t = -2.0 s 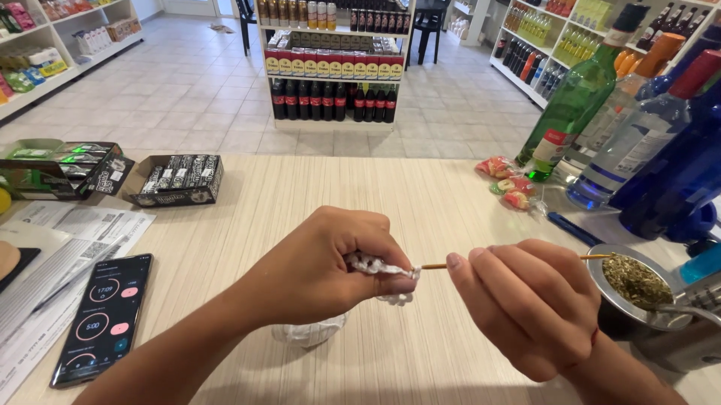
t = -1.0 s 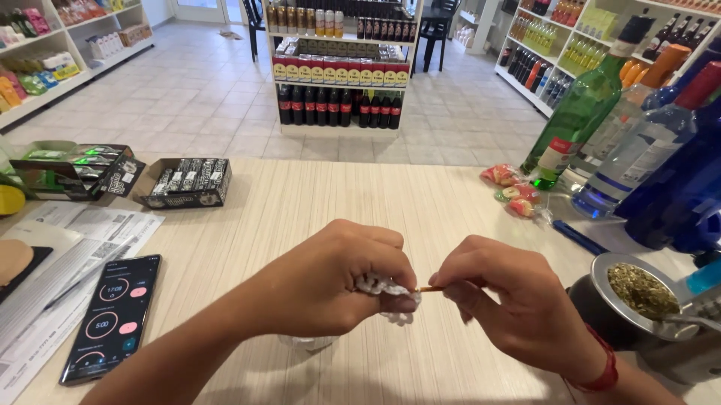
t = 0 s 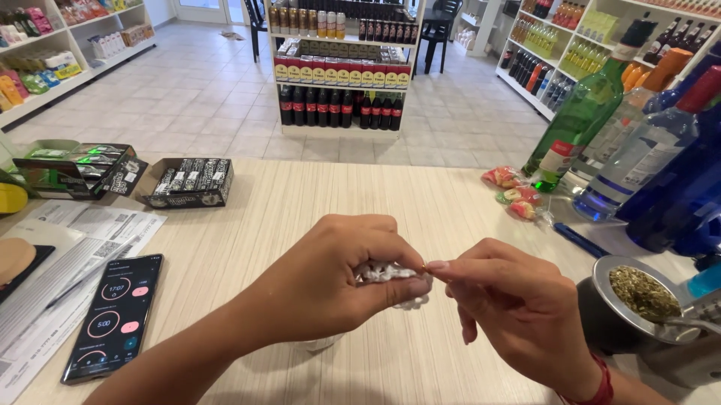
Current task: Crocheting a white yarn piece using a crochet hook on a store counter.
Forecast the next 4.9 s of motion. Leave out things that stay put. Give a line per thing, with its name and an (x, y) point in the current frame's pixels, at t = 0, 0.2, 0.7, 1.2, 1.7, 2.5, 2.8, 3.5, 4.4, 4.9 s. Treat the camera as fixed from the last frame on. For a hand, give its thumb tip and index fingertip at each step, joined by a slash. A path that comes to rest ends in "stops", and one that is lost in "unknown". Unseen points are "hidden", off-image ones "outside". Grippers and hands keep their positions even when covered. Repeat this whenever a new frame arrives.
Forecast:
gold crochet hook: (430, 272) (429, 269) (444, 261) (446, 262) (459, 258) (512, 278) (487, 278) (435, 269) (449, 259) (455, 261)
white crocheted piece: (394, 280) (394, 276) (400, 272) (405, 268) (409, 272) (399, 291) (398, 314) hidden (392, 275) (393, 275)
left hand: (428, 291)/(429, 289) (423, 285)/(427, 274) (419, 233)/(425, 222) (438, 270)/(438, 262) (441, 272)/(437, 273) (423, 295)/(427, 293) (422, 321)/(424, 322) (415, 263)/(413, 273) (437, 268)/(437, 264) (436, 274)/(436, 281)
right hand: (455, 283)/(434, 271) (449, 283)/(433, 271) (454, 268)/(437, 256) (456, 271)/(455, 262) (468, 259)/(468, 255) (475, 273)/(472, 276) (486, 278)/(457, 289) (454, 281)/(439, 268) (466, 264)/(461, 260) (479, 262)/(470, 262)

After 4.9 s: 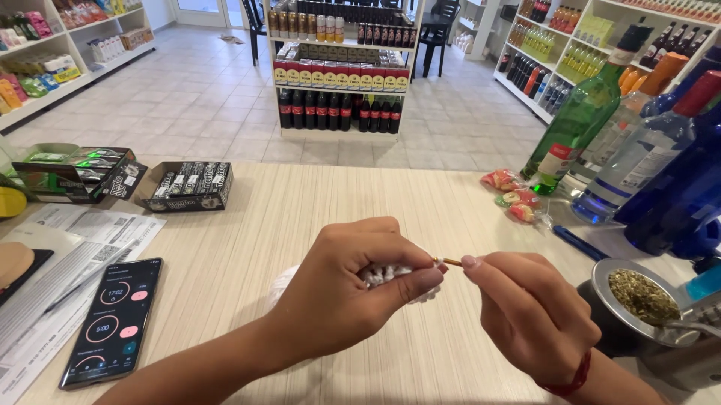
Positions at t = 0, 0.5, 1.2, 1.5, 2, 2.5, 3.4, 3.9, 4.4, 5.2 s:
gold crochet hook: (457, 264) (509, 268) (452, 267) (452, 263) (457, 260) (461, 261) (422, 243) (421, 232) (416, 230) (426, 223)
white crocheted piece: (397, 279) (404, 292) (401, 251) (400, 234) (387, 278) (387, 277) (370, 270) (356, 196) (341, 252) (343, 246)
left hand: (440, 278)/(439, 284) (432, 285)/(435, 301) (419, 252)/(432, 230) (419, 240)/(433, 219) (435, 267)/(433, 267) (433, 268)/(434, 280) (412, 252)/(418, 252) (379, 195)/(387, 193) (392, 230)/(395, 220) (397, 234)/(398, 240)
right hand: (482, 265)/(473, 266) (508, 277)/(473, 276) (464, 278)/(447, 264) (462, 271)/(442, 254) (466, 264)/(461, 253) (507, 267)/(474, 258) (452, 255)/(427, 238) (429, 241)/(406, 221) (424, 238)/(416, 224) (431, 334)/(442, 223)

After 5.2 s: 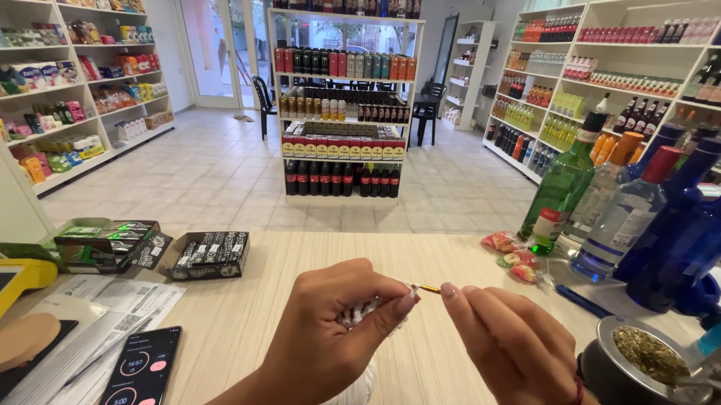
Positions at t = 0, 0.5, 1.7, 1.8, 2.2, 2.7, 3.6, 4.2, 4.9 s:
gold crochet hook: (437, 290) (493, 311) (423, 310) (425, 305) (434, 302) (443, 303) (498, 311) (453, 349) (429, 310)
white crocheted piece: (366, 313) (369, 321) hidden hidden (380, 280) (373, 330) (386, 338) (392, 362) hidden
left hand: (412, 301)/(413, 306) (411, 320)/(413, 329) (403, 316)/(414, 301) (410, 293)/(405, 294) (399, 289)/(413, 264) (419, 312)/(423, 311) (416, 329)/(423, 338) (423, 352)/(429, 367) (405, 312)/(412, 292)
right hand: (450, 393)/(450, 290) (478, 320)/(451, 309) (455, 320)/(432, 305) (448, 317)/(433, 302) (446, 310)/(427, 295) (460, 311)/(451, 296) (503, 325)/(462, 310) (464, 325)/(454, 340) (457, 315)/(433, 302)

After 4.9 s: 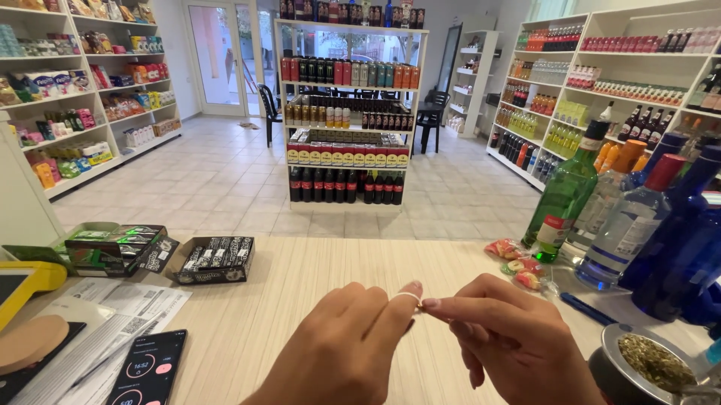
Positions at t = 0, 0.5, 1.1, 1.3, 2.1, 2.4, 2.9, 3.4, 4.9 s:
gold crochet hook: (428, 312) (442, 308) (444, 300) (448, 303) (454, 324) (446, 325) (441, 312) (436, 321) (480, 330)
white crocheted piece: hidden hidden (378, 332) (377, 329) (377, 343) (376, 322) (374, 287) hidden (372, 358)
left hand: (405, 313)/(411, 293) (408, 306)/(418, 280) (410, 318)/(426, 315) (406, 317)/(417, 318) (407, 334)/(430, 333) (410, 328)/(422, 325) (401, 295)/(415, 281) (416, 314)/(413, 306) (414, 363)/(415, 368)
right hand: (455, 317)/(432, 303) (455, 309)/(433, 296) (471, 314)/(453, 302) (490, 312)/(457, 301) (472, 314)/(445, 315) (460, 329)/(432, 307) (453, 313)/(427, 298) (449, 324)/(424, 302) (485, 342)/(440, 339)

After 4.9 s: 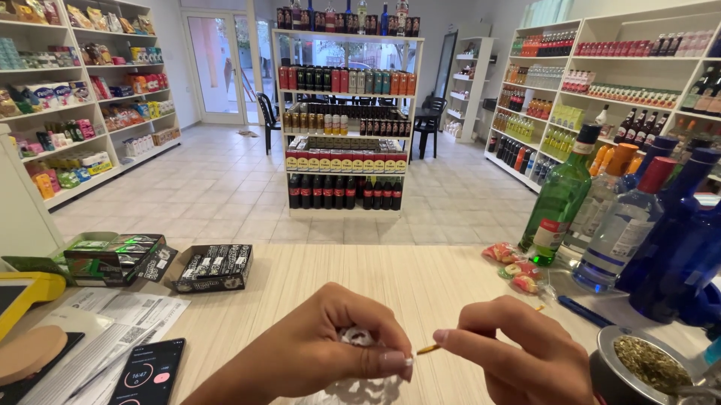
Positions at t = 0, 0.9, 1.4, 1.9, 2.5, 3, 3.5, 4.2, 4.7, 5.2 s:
gold crochet hook: (473, 333) (432, 352) (429, 325) (430, 315) (433, 315) (435, 311) (489, 316) (443, 340) (442, 341) (437, 335)
white crocheted piece: (366, 362) (370, 358) (372, 323) (374, 290) (378, 335) (376, 337) (370, 346) (373, 360) (378, 359) (382, 364)
left hand: (409, 366)/(409, 372) (419, 367)/(418, 372) (397, 307)/(386, 324) (395, 288)/(401, 282) (419, 324)/(414, 330) (419, 328)/(422, 331) (414, 335)/(414, 346) (420, 371)/(419, 378) (422, 361)/(434, 366) (418, 348)/(429, 358)
right hand: (478, 345)/(433, 342) (456, 364)/(422, 340) (442, 325)/(416, 312) (437, 316)/(417, 309) (450, 320)/(440, 307) (454, 314)/(443, 310) (486, 319)/(447, 313) (475, 325)/(444, 330) (447, 340)/(421, 320) (442, 338)/(427, 319)

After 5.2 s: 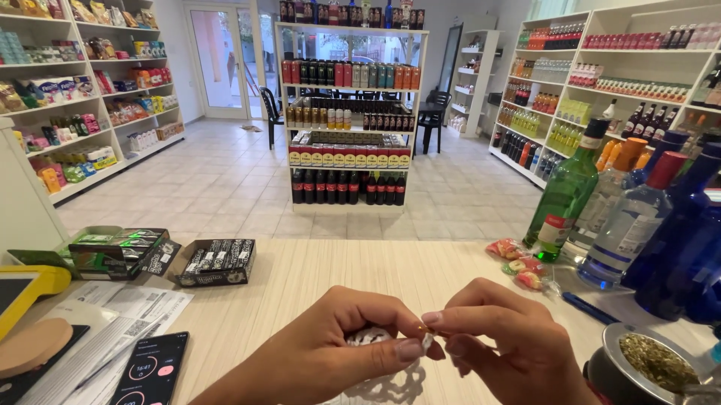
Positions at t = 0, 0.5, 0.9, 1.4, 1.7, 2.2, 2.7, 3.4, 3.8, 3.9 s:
gold crochet hook: (442, 333) (446, 318) (461, 314) (462, 326) (468, 318) (455, 298) (429, 311) (423, 314) (430, 301) (436, 296)
white crocheted piece: (385, 362) (404, 366) (414, 366) (413, 345) (415, 339) (395, 339) (387, 330) (406, 333) (418, 327) (421, 324)
left hand: (422, 346)/(434, 357) (413, 359)/(422, 335) (405, 327)/(401, 330) (409, 317)/(418, 310) (451, 371)/(434, 305) (403, 302)/(421, 297) (401, 309)/(398, 285) (416, 355)/(413, 282) (416, 350)/(407, 286) (402, 352)/(407, 290)
right hand: (447, 336)/(431, 317) (449, 325)/(444, 304) (461, 324)/(460, 298) (455, 308)/(451, 288) (463, 302)/(463, 285) (449, 306)/(455, 301) (440, 322)/(431, 306) (436, 328)/(422, 298) (443, 320)/(429, 293) (445, 311)/(437, 289)

